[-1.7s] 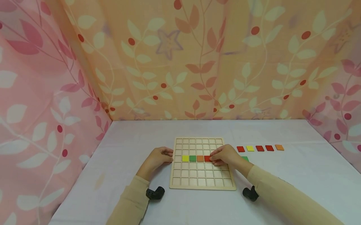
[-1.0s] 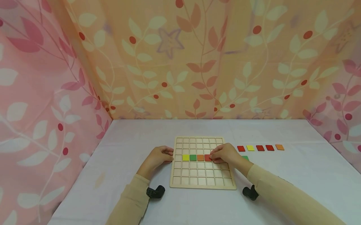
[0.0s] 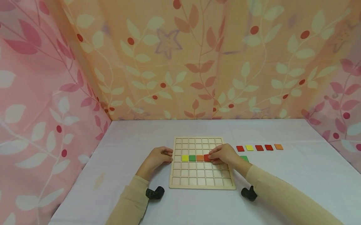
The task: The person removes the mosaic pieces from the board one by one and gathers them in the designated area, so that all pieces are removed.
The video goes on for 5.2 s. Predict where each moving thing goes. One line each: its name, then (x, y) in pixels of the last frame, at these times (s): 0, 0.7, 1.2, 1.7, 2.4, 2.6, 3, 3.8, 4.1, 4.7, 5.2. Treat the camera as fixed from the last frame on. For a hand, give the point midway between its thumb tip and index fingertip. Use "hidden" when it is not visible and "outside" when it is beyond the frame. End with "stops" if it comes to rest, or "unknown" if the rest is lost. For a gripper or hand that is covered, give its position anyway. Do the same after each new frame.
red square mosaic tile: (207, 158) (214, 156) (220, 155) (229, 155) (245, 154) (249, 155) (253, 156) stops
right hand: (208, 156) (214, 155) (222, 153) (231, 152) (246, 153) (251, 154) (255, 155) (256, 155) (257, 155) (258, 155) (260, 152)

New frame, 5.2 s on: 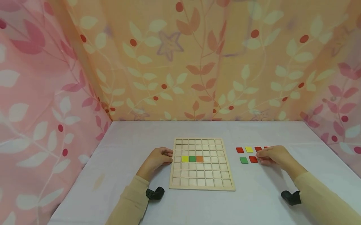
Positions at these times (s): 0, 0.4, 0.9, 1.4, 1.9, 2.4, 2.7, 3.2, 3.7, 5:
orange square mosaic tile: (200, 159) (200, 159) (200, 159) (200, 159) (200, 159) (200, 159) (200, 159) (200, 159) (200, 159) (208, 155)
right hand: (259, 154) (241, 153) (221, 155) (211, 157) (204, 158) (202, 159) (202, 159) (201, 159) (201, 158) (210, 153)

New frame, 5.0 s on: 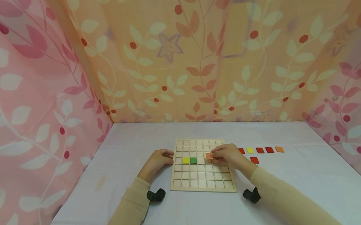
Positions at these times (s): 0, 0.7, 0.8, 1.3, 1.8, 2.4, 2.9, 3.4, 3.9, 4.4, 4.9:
orange square mosaic tile: (209, 156) (231, 155) (235, 155) (245, 155) (255, 156) (263, 157) (265, 159) stops
right hand: (210, 154) (233, 152) (236, 153) (246, 154) (257, 153) (267, 155) (267, 157) (267, 157) (270, 158) (271, 155) (242, 152)

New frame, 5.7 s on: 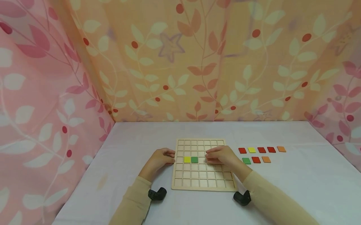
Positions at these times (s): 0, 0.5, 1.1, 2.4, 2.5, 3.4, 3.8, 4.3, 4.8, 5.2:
green square mosaic tile: (195, 160) (195, 160) (194, 160) (195, 160) (195, 160) (194, 159) (196, 161) (208, 160) (223, 158) (233, 158)
right hand: (206, 154) (198, 156) (196, 158) (196, 160) (195, 160) (194, 158) (196, 158) (208, 158) (224, 156) (234, 156)

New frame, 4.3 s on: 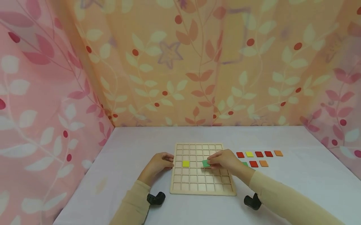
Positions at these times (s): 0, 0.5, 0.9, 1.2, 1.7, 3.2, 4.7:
green square mosaic tile: (206, 164) (221, 162) (231, 162) (238, 160) (250, 159) (274, 162) (274, 163)
right hand: (207, 161) (222, 160) (231, 159) (239, 158) (252, 157) (277, 161) (275, 158)

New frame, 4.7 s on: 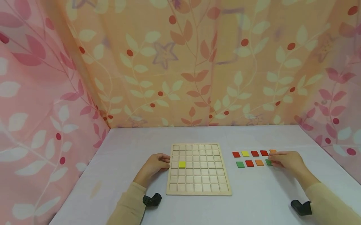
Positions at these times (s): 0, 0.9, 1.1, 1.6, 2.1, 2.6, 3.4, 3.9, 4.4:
yellow square mosaic tile: (182, 165) (182, 165) (182, 165) (182, 165) (182, 165) (182, 164) (182, 164) (182, 164) (193, 159)
right hand: (270, 157) (218, 156) (210, 157) (193, 158) (185, 160) (184, 161) (183, 162) (182, 161) (194, 157)

